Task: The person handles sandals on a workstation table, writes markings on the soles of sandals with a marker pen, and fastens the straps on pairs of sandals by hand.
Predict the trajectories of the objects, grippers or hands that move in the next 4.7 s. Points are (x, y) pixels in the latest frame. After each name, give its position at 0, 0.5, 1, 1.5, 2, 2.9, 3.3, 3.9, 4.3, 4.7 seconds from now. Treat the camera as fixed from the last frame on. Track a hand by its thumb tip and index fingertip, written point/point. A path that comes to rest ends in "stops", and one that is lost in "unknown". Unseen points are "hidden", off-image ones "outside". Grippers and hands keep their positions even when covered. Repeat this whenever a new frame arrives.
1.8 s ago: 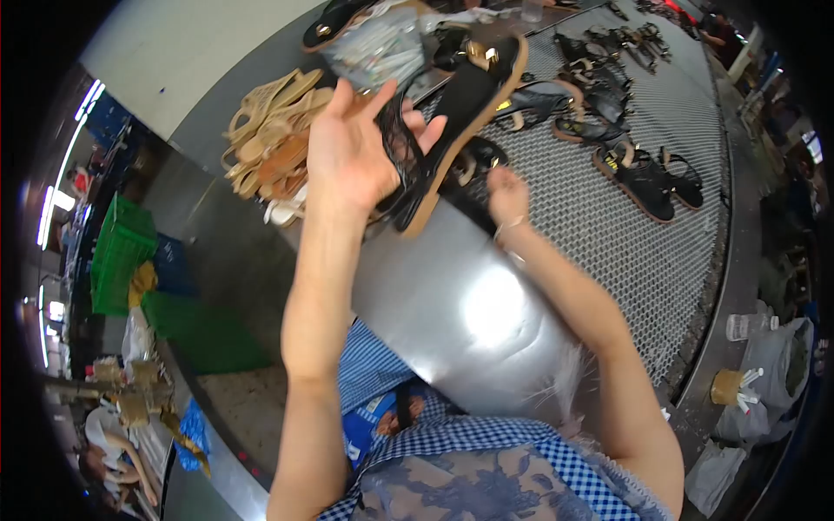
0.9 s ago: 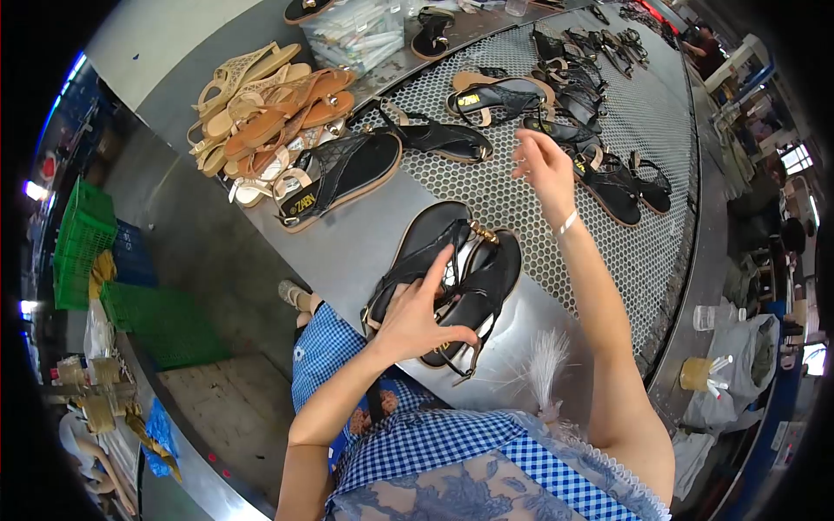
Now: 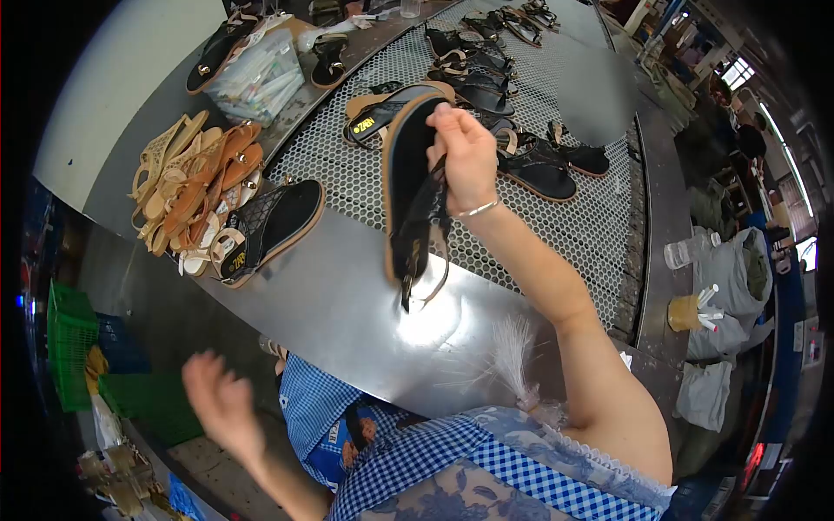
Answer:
black lace sandal: (417, 189) (340, 270) (323, 278) (334, 272) hidden hidden hidden hidden hidden hidden
black lace sandal: (536, 168) (518, 167) (504, 232) (386, 266) hidden hidden hidden hidden hidden hidden
black lace sandal: (460, 131) (460, 131) (460, 131) (460, 131) (455, 143) (308, 252) (298, 256) (303, 253) (160, 351) hidden
black lace sandal: (579, 154) (579, 154) (579, 154) (579, 154) (579, 154) (556, 165) (522, 151) (396, 189) (139, 368) hidden
black lace sandal: (378, 119) (378, 119) (378, 119) (378, 119) (378, 119) (378, 119) (378, 119) (378, 119) (378, 119) (349, 147)
left hand: (236, 381)/(200, 358) (357, 334)/(329, 309) (298, 326)/(331, 314) (371, 342)/(359, 315) unknown
right hand: (442, 105)/(428, 124) (547, 168)/(545, 170) (525, 163)/(512, 195) (394, 245)/(388, 261) (479, 138)/(469, 142) (583, 162)/(568, 163) (579, 147)/(559, 178) (462, 195)/(452, 222) (392, 169)/(390, 148) (335, 152)/(344, 131)

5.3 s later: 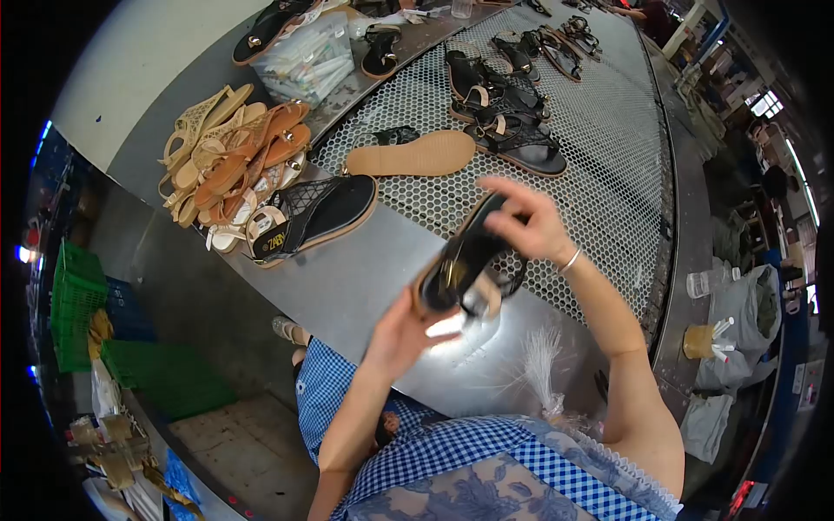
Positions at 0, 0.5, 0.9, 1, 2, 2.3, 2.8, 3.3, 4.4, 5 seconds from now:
black lace sandal: (467, 257) (408, 275) (381, 282) (383, 280) (367, 291) stops
black lace sandal: (521, 148) (503, 136) (494, 257) (468, 293) (432, 310) (432, 310) (429, 310) (419, 325) (421, 312) (426, 306)
left hand: (403, 287)/(436, 278) (398, 334)/(379, 304) (346, 322)/(358, 309) (351, 328)/(351, 308) (523, 409)/(541, 379) (430, 369)/(434, 358) (391, 361)/(388, 361) (390, 366)/(390, 354) (392, 370)/(385, 345) (392, 371)/(388, 346)
right hand: (492, 219)/(482, 181) (535, 133)/(524, 140) (517, 203)/(514, 219) (484, 234)/(480, 250) (557, 294)/(555, 298) (468, 309)/(450, 302) (412, 352)/(413, 353) (445, 382)/(435, 378) (407, 359)/(409, 351) (410, 363)/(408, 355)

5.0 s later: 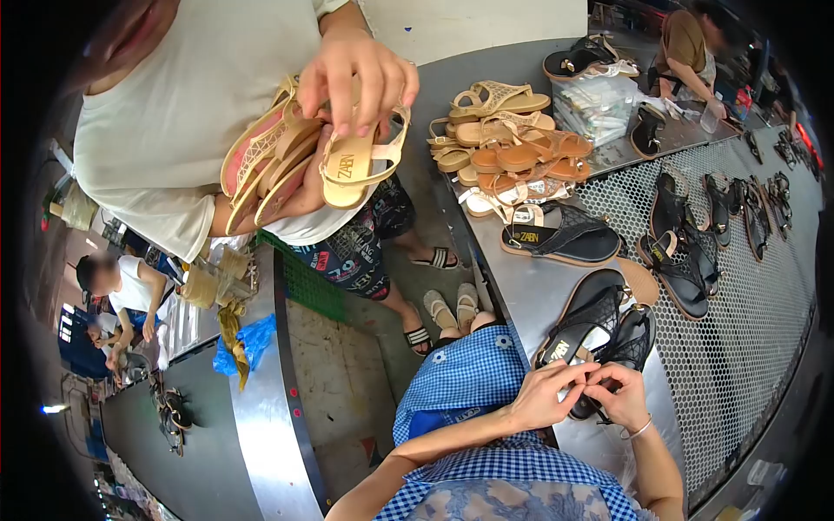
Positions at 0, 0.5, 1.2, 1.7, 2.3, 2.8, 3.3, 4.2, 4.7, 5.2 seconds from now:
black lace sandal: (582, 319) (582, 318) (407, 349) hidden hidden hidden hidden hidden hidden hidden
black lace sandal: (622, 354) (620, 362) (427, 380) hidden hidden hidden hidden hidden hidden hidden
black lace sandal: (675, 277) (675, 277) (675, 277) (681, 295) (724, 291) stops
left hand: (577, 386)/(593, 365) (605, 376)/(608, 322) (357, 404)/(342, 371) (222, 412)/(199, 410) outside (445, 304)/(444, 290) (518, 294)/(529, 294) (506, 316)/(509, 321) (503, 290)/(526, 294) (508, 295)/(514, 297)
right hand: (589, 388)/(592, 381) (673, 311)/(663, 332) (642, 298)/(638, 304) (641, 269)/(650, 263) (660, 272)/(666, 259) (624, 266)/(626, 265) (635, 286)/(634, 285) (424, 116)/(431, 123) (563, 187)/(560, 176) (595, 212)/(596, 207)

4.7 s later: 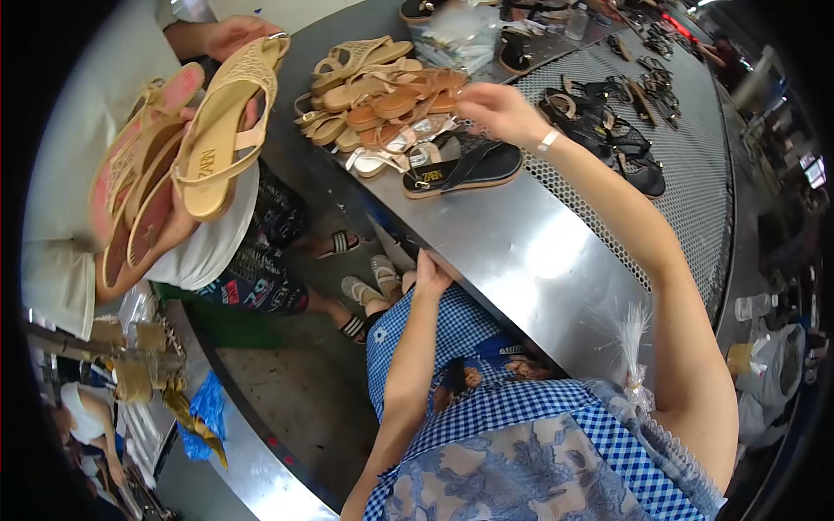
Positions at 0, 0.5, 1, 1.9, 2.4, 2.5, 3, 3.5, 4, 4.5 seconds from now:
black lace sandal: hidden hidden hidden (577, 196) (524, 101) (465, 94) (465, 137) stops
beige sandal with pink insole: (141, 146) (141, 146) (141, 146) (141, 146) (141, 146) (141, 146) (159, 122) (289, 63) (531, 257) (549, 257)
left hand: (423, 239)/(446, 235) (429, 243)/(437, 242) (437, 213)/(446, 209) (396, 256)/(401, 252) (197, 207)/(195, 193) (221, 77)/(196, 47) (289, 56)/(283, 22) (444, 171)/(396, 116) (522, 267)/(509, 251) (555, 300)/(546, 261)
right hand: (459, 106)/(451, 99) (491, 128)/(490, 125) (587, 183)/(593, 168) (598, 160)/(606, 164) (591, 60)/(592, 57) (528, 54)/(533, 49) (548, 145)/(542, 124) (764, 291)/(770, 288) (748, 364)/(748, 367) (778, 327)/(775, 316)

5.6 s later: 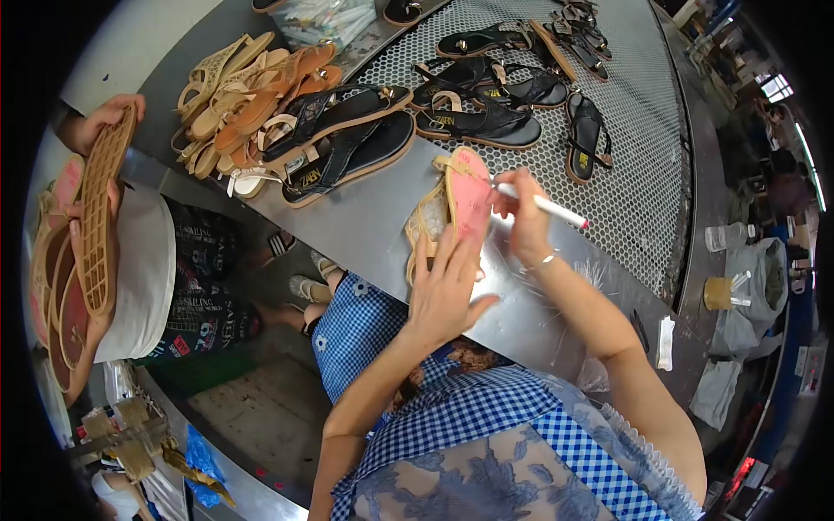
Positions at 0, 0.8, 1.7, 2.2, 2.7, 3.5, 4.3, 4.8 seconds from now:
beige sandal with pink insole: (456, 215) (442, 213) (444, 210) (443, 212) (449, 211) (461, 235) (461, 235) (479, 217)
white marker pen with red end: (541, 204) (501, 207) (510, 201) (503, 202) (536, 171) (571, 297) (572, 257) (771, 299)
left hand: (497, 294)/(478, 270) (492, 277)/(473, 267) (492, 273)/(471, 260) (492, 274)/(472, 264) (491, 269)/(471, 251) (522, 333)/(515, 324) (532, 291)/(542, 313) (471, 284)/(482, 252)
right hand: (525, 168)/(496, 180) (465, 180)/(468, 197) (479, 173)/(479, 195) (471, 176)/(475, 197) (507, 141)/(490, 160) (545, 277)/(546, 306) (540, 279)/(530, 276) (762, 301)/(756, 300)

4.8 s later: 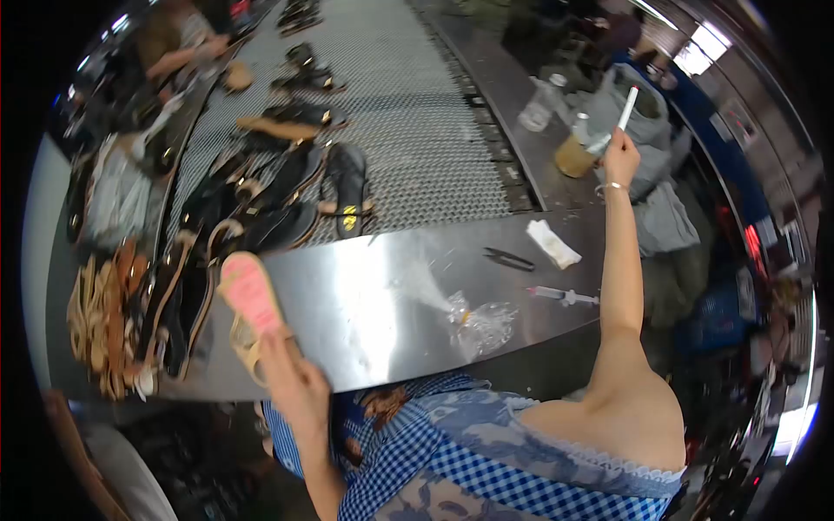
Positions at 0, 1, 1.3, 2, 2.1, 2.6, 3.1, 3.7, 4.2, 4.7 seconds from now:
white marker pen with red end: (624, 117) (603, 122) hidden hidden hidden hidden hidden (176, 390) (194, 271) (237, 261)
right hand: (615, 128)/(610, 133) (614, 106)/(619, 104) (615, 105)/(621, 101) (615, 104)/(618, 99) (597, 93)/(600, 88) (579, 86)/(584, 78) (564, 38)/(572, 23) (193, 393)/(189, 388) (206, 284)/(210, 289) (240, 281)/(239, 271)

